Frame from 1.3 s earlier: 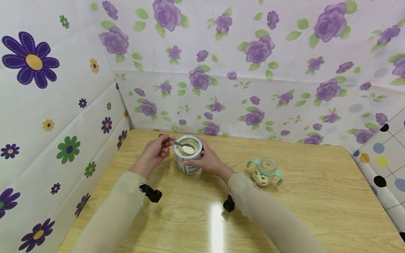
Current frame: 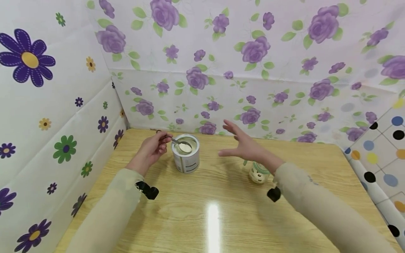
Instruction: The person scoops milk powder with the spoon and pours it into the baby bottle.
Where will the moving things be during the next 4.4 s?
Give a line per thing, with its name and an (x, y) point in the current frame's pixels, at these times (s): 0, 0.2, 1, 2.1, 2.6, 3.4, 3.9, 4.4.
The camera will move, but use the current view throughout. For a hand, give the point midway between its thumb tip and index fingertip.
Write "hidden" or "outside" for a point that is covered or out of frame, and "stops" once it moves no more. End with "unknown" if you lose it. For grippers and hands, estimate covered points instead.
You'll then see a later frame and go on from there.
metal spoon with ring-ended handle: (175, 141) (175, 141) (176, 142) (174, 138) (197, 132) (252, 143) (258, 148) (258, 151)
left hand: (168, 133) (168, 132) (169, 132) (167, 130) (189, 123) (244, 133) (252, 139) (253, 142)
right hand: (219, 135) (239, 138) (258, 159) (253, 163) stops

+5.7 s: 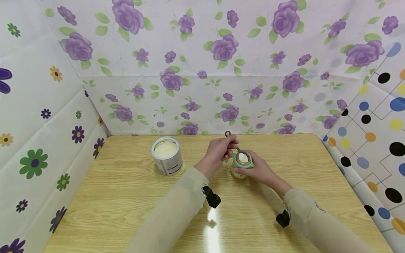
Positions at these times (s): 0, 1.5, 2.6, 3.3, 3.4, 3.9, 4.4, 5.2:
metal spoon with ring-ended handle: (237, 148) (240, 150) (238, 149) (238, 149) (238, 149) (238, 148) (238, 147) (229, 136)
left hand: (234, 138) (238, 141) (236, 143) (237, 143) (237, 143) (237, 140) (235, 141) (224, 128)

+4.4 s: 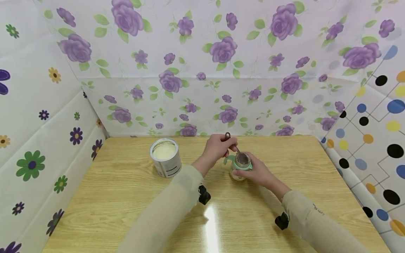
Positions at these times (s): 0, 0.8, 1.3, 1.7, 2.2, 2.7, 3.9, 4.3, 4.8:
metal spoon with ring-ended handle: (237, 149) (228, 138) (161, 134) (156, 142) (156, 145) (156, 144) (159, 144) (159, 146) (158, 148)
left hand: (234, 142) (223, 130) (160, 126) (155, 137) (154, 140) (155, 140) (160, 140) (160, 145) (158, 143)
right hand: (233, 161) (232, 161) (232, 162) (233, 161) (224, 139) (177, 147) (164, 149) stops

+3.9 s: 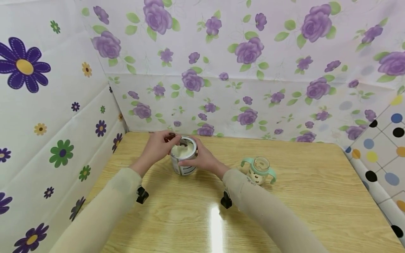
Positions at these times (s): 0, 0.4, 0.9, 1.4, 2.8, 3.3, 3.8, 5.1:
left hand: (180, 138) (179, 143) (177, 141) (176, 142) (171, 136) (168, 136) stops

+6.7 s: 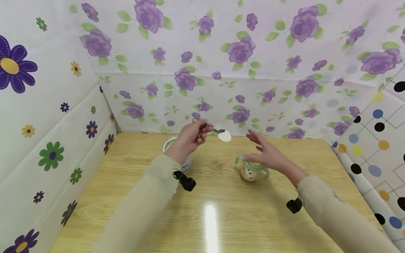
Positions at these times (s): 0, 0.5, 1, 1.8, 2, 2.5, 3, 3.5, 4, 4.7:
metal spoon with ring-ended handle: (213, 130) (238, 140) (245, 146) (248, 150) stops
left hand: (207, 123) (231, 133) (240, 139) (245, 142) (246, 143) (247, 145) stops
right hand: (242, 142) (249, 156) (248, 159) stops

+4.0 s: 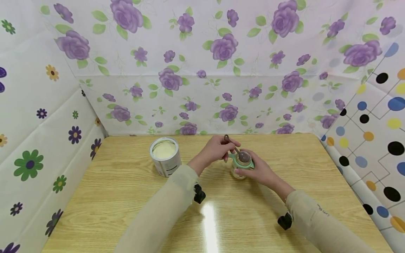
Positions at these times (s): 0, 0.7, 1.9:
left hand: (235, 145) (236, 144) (231, 136)

